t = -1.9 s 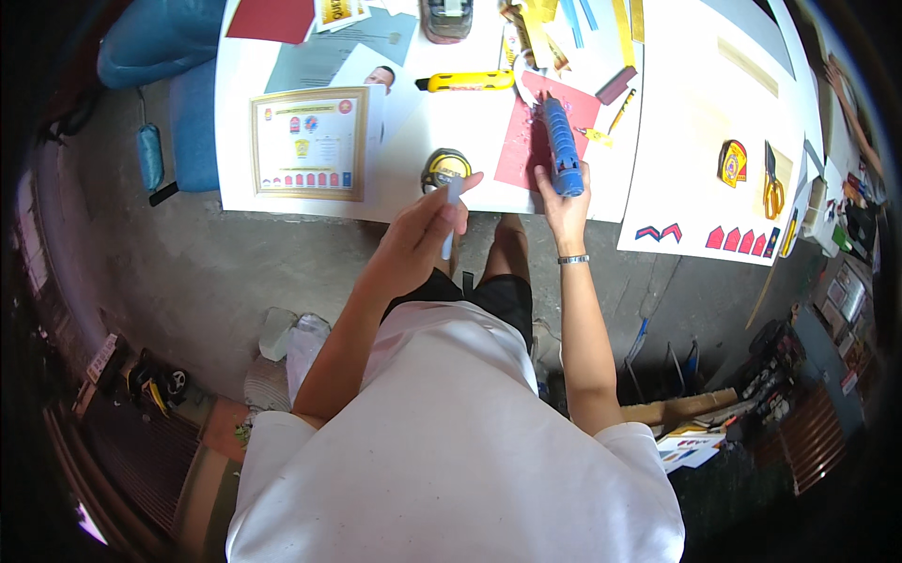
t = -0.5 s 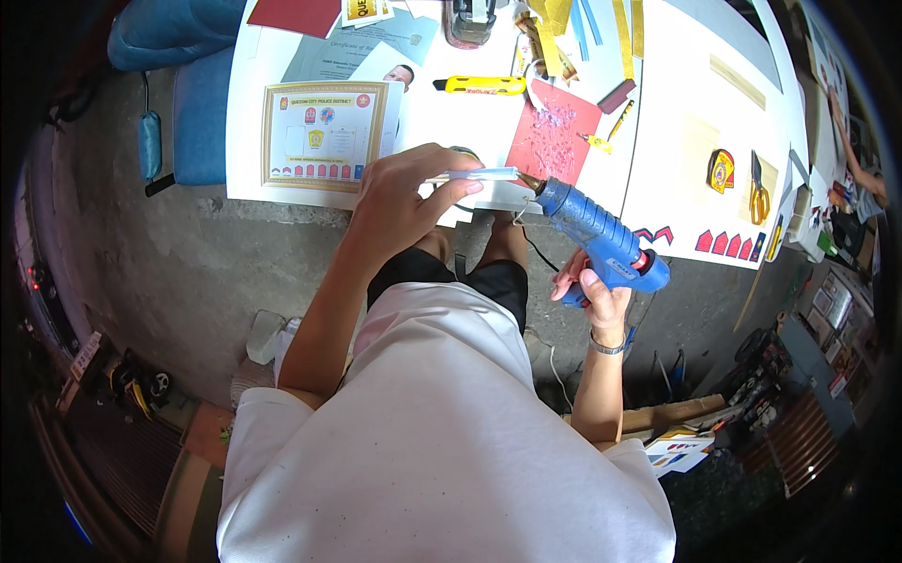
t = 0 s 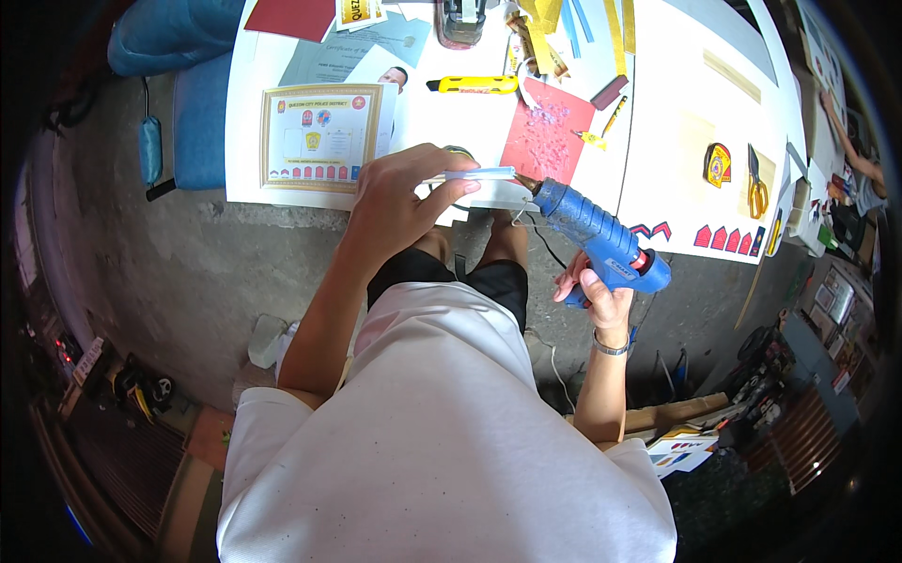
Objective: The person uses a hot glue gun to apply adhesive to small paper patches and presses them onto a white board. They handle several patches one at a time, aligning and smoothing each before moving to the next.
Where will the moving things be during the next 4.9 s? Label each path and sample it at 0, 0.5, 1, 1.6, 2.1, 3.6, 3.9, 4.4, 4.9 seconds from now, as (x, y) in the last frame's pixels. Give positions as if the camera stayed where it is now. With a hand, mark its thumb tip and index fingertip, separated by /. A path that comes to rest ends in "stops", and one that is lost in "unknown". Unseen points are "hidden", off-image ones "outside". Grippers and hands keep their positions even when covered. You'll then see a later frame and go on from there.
blue hot glue gun: (598, 236) (609, 241) (609, 153) (587, 185) (572, 219) (594, 178) (592, 161) (573, 161) (594, 230)
translucent glue stick: (458, 175) (439, 177) (547, 272) (532, 301) (507, 320) (654, 248) (671, 205) (641, 177) (704, 299)
red and navy chevron patch: hidden hidden hidden hidden hidden hidden (470, 295) (432, 232) (470, 175)
left hand: (466, 186)/(464, 170) (450, 169)/(456, 167) (553, 292)/(526, 287) (539, 316)/(512, 315) (519, 325)/(506, 315) (412, 263)/(430, 258) (458, 285)/(458, 275) (418, 238)/(418, 232) (452, 194)/(451, 189)
right hand: (577, 273)/(573, 244) (587, 276)/(584, 248) (580, 203)/(601, 167) (564, 237)/(592, 195) (551, 270)/(595, 230) (577, 216)/(584, 193) (577, 190)/(578, 191) (561, 188)/(571, 198) (588, 261)/(574, 253)

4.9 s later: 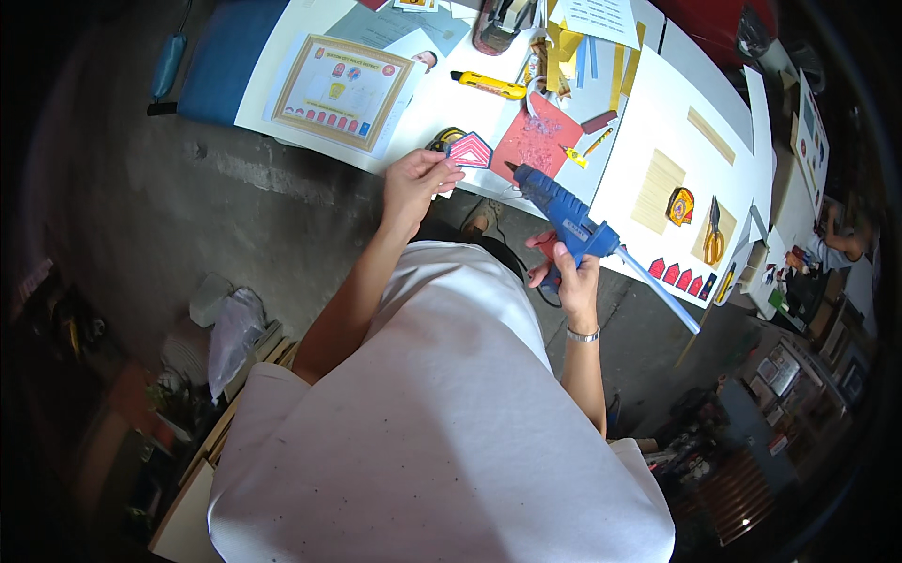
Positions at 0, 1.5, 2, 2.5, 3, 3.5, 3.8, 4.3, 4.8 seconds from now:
translucent glue stick: (657, 289) (674, 307) (670, 314) (677, 310) (678, 312) (677, 319) (672, 311) stops
red and navy chevron patch: (469, 151) (501, 160) (504, 159) (499, 162) (500, 161) stops
left hand: (450, 162)/(449, 160) (477, 175)/(476, 169) stops
right hand: (558, 240)/(544, 235) (564, 245)/(559, 229) (551, 255)/(552, 245) (563, 247)/(560, 231) (569, 247)/(565, 235) (569, 252)/(567, 238) (557, 250)/(554, 238) (551, 255)/(551, 245) (558, 246)/(558, 240)

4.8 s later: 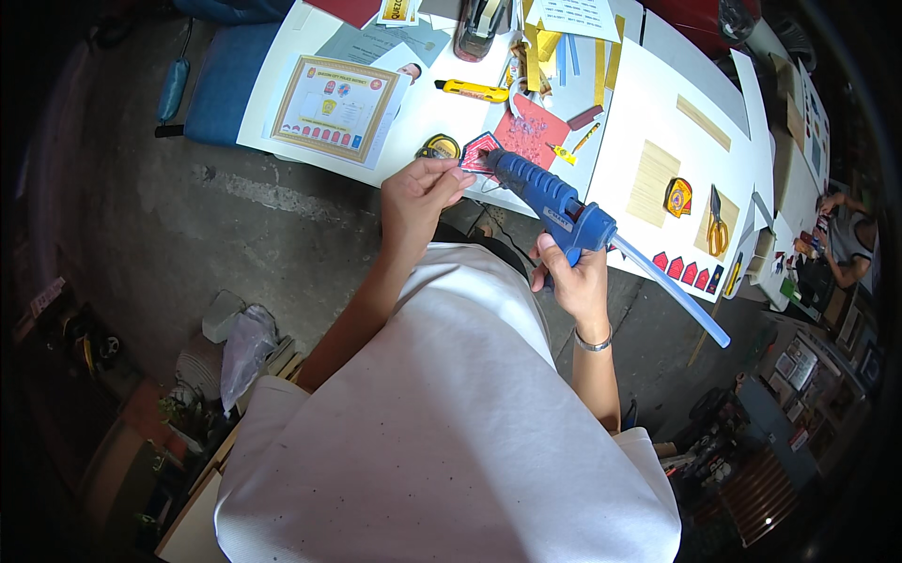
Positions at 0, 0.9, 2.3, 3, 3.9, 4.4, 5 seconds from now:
blue hot glue gun: (551, 201) (549, 217) (542, 214) (542, 216) (549, 181) (544, 169) (533, 181)
translucent glue stick: (669, 290) (668, 295) (661, 298) (662, 292) (572, 256) (551, 254) (553, 246)
red and navy chevron patch: (481, 152) (475, 152) (476, 149) (475, 149) (407, 130) (408, 126) (565, 205)
left hand: (455, 171)/(457, 164) (447, 169)/(450, 162) (451, 169)/(452, 162) (449, 168)/(450, 159) (377, 148)/(382, 144) (375, 135)/(381, 135) (536, 221)/(531, 222)
right hand: (539, 236)/(541, 232) (539, 249)/(543, 241) (534, 247)/(536, 224) (533, 249)/(537, 232) (533, 201)/(545, 196) (522, 191)/(540, 192) (568, 294)/(576, 295)

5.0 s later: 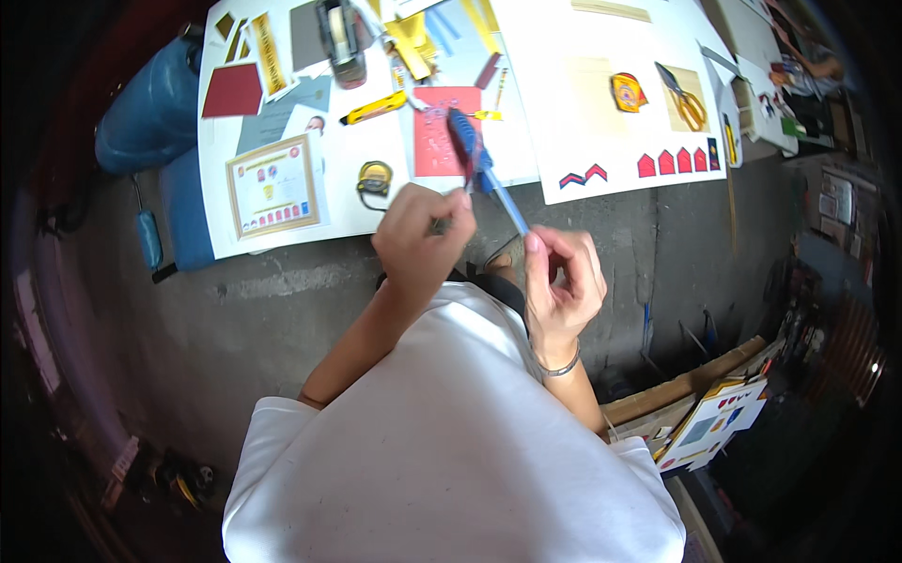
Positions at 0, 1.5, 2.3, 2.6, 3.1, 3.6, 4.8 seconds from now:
red and navy chevron patch: (472, 162) (664, 207) (614, 162) stops
left hand: (453, 193)/(447, 197) (648, 199)/(647, 192) (605, 164)/(597, 166) (604, 165)/(597, 169) (603, 164)/(597, 168) (603, 164)/(597, 168) (619, 196)/(620, 168)
right hand: (529, 245)/(536, 241) (682, 214)/(684, 214) (631, 159)/(631, 161) (631, 159)/(633, 164) (631, 160)/(633, 164) (630, 160)/(633, 163) (632, 192)/(630, 175)

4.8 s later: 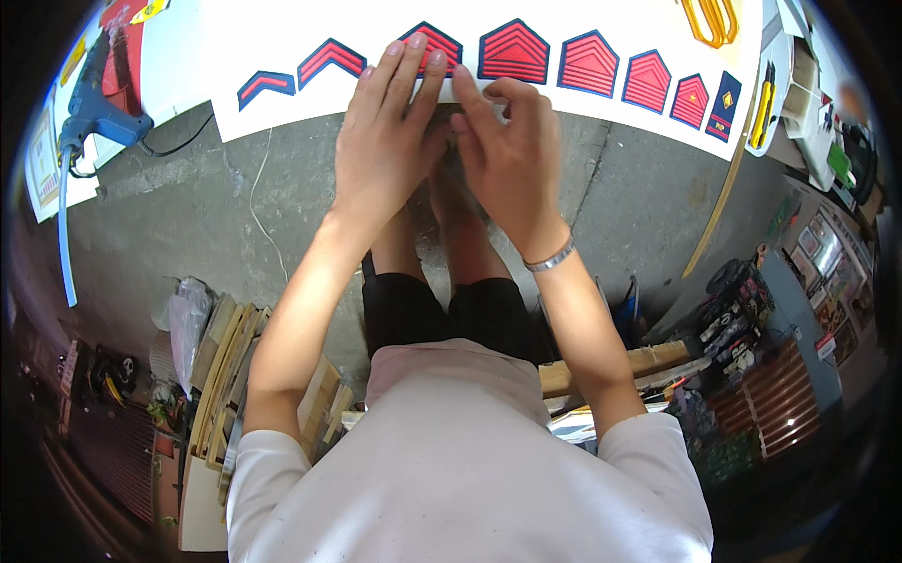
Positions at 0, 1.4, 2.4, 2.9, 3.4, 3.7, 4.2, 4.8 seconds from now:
red and navy chevron patch: (428, 49) (433, 53) (432, 58) (434, 54) (430, 53) (428, 53) (436, 58) (445, 64)
left hand: (444, 122)/(445, 59) (436, 120)/(438, 55) (413, 118)/(410, 119) (427, 66)/(445, 69) (416, 57)/(426, 54) (418, 57)/(423, 51) (352, 87)/(423, 70) (402, 121)/(423, 109)
right hand: (466, 119)/(461, 78) (460, 111)/(450, 66) (493, 240)/(495, 237) (487, 117)/(476, 76) (470, 99)/(445, 58) (469, 97)/(444, 55) (313, 40)/outside outside

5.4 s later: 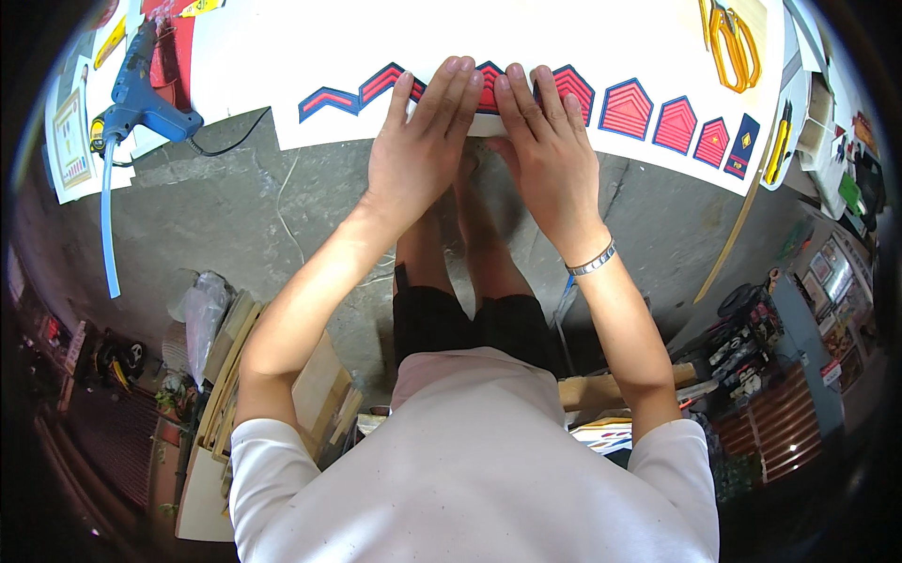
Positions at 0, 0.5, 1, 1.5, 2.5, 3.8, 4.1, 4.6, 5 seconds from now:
left hand: (458, 135)/(475, 79) (464, 138)/(487, 83) (474, 136)/(498, 82) (480, 142)/(493, 76) (439, 249)/(430, 267) (157, 392)/(157, 322) (262, 409)/(248, 388) (189, 398)/(175, 354) (210, 223)/(243, 179)
right hand: (495, 138)/(504, 82) (505, 150)/(497, 109) (538, 257)/(535, 249) (525, 255)/(525, 254) (636, 345)/(563, 335) (165, 433)/(112, 351) (265, 449)/(191, 259) (253, 464)/(187, 305) (241, 409)/(242, 369)

